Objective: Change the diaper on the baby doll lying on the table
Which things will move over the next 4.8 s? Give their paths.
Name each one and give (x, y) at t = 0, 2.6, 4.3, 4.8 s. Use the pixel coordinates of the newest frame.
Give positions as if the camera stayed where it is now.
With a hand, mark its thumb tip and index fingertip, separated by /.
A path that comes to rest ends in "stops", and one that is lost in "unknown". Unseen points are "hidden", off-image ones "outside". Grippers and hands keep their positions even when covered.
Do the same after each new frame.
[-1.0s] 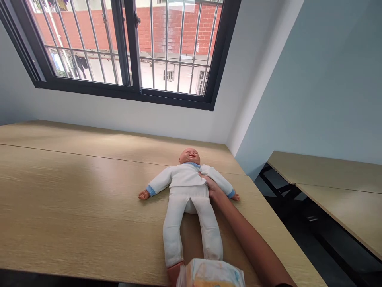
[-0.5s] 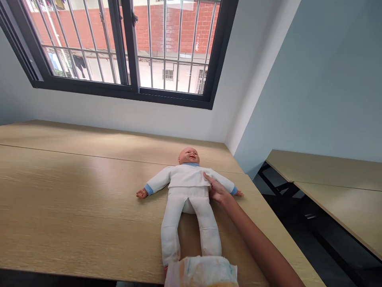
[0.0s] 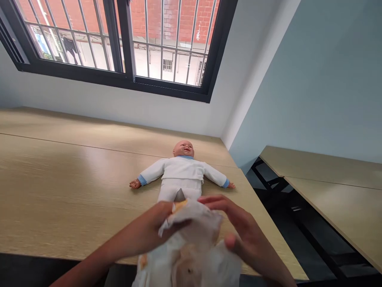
white disposable diaper: (190, 249) (151, 217) outside outside
left hand: (188, 213)/(189, 216) (140, 183)/(134, 184) outside outside
right hand: (220, 239)/(201, 214) (155, 254)/(149, 265) unknown

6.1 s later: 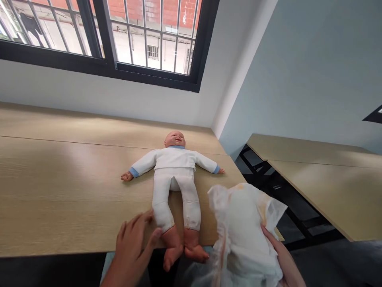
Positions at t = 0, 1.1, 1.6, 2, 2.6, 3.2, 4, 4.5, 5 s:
baby doll in white outfit: (175, 167) (174, 165) (180, 159) (181, 157) (177, 166) stops
white disposable diaper: (245, 239) (214, 209) (202, 226) hidden hidden (172, 192) (172, 192) (168, 198) (163, 180)
left hand: (155, 228)/(154, 213) (157, 195)/(175, 195) (172, 153)/(196, 167) (181, 143)/(204, 159) (166, 204)/(181, 210) (166, 203)/(180, 198) (149, 202)/(148, 193) (150, 196)/(147, 182) (149, 199)/(148, 186)
right hand: (259, 226)/(252, 228) (227, 211)/(215, 215) (202, 199)/(191, 200) unknown

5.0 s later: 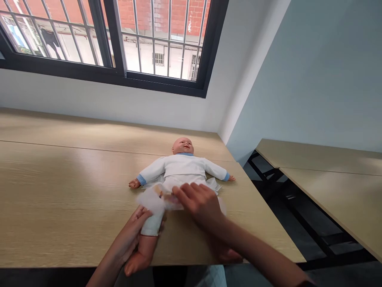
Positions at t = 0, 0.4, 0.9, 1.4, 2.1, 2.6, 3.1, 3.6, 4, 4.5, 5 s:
white disposable diaper: (179, 201) (185, 186) (186, 186) (188, 191) (188, 190) (188, 191) (188, 190) (186, 190) (183, 189) (184, 185) (186, 186)
left hand: (159, 211)/(156, 196) (165, 210)/(162, 195) (182, 203)/(189, 189) (203, 184)/(205, 181) (202, 181)/(205, 175) (202, 183)/(208, 178) (202, 183)/(207, 179) (204, 187)/(201, 177) (197, 185)/(202, 166) (187, 180)/(190, 180) (183, 181)/(189, 188)
right hand: (179, 195)/(174, 194) (179, 158)/(179, 161) (181, 163)/(187, 164) (216, 163)/(218, 168) (211, 184)/(210, 178) (208, 186)/(205, 181) (210, 191)/(212, 186) (212, 171)/(219, 161) (189, 173)/(194, 165) (201, 162)/(201, 163) (197, 165)/(197, 166)

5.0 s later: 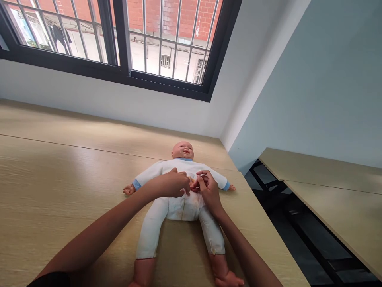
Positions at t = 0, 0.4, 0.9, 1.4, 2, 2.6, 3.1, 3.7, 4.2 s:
left hand: (181, 191)/(188, 199) (179, 190)/(188, 198) (172, 186)/(179, 188) (167, 188)/(163, 186) (157, 193)/(156, 187) (161, 173)/(157, 174) (155, 183)/(159, 174) (155, 179)/(154, 170) (172, 178)/(167, 172)
right hand: (197, 175)/(197, 175) (196, 175)/(195, 176) (193, 181)/(189, 180) (188, 188)/(183, 186) (188, 188)/(183, 185) (164, 174)/(170, 169) (166, 175)/(168, 182) (160, 179)/(161, 174) (170, 173)/(168, 164)

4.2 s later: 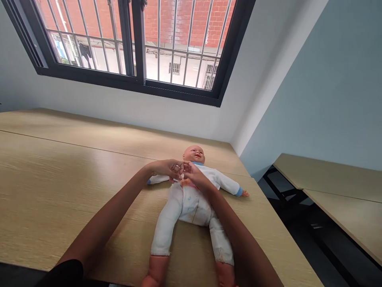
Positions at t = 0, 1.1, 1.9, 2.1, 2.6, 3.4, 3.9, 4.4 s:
left hand: (185, 181)/(180, 175) (191, 188)/(192, 183) (189, 194)/(190, 192) (188, 194)/(189, 194) (196, 180)/(193, 182) (211, 211)/(209, 209) (212, 226)/(219, 228) (178, 199)/(179, 196)
right hand: (182, 176)/(180, 167) (194, 160)/(194, 158) (203, 194)/(200, 194) (202, 196)/(201, 194) (196, 177)/(196, 176) (212, 196)/(232, 263) (213, 206)/outside (219, 202)/(213, 206)

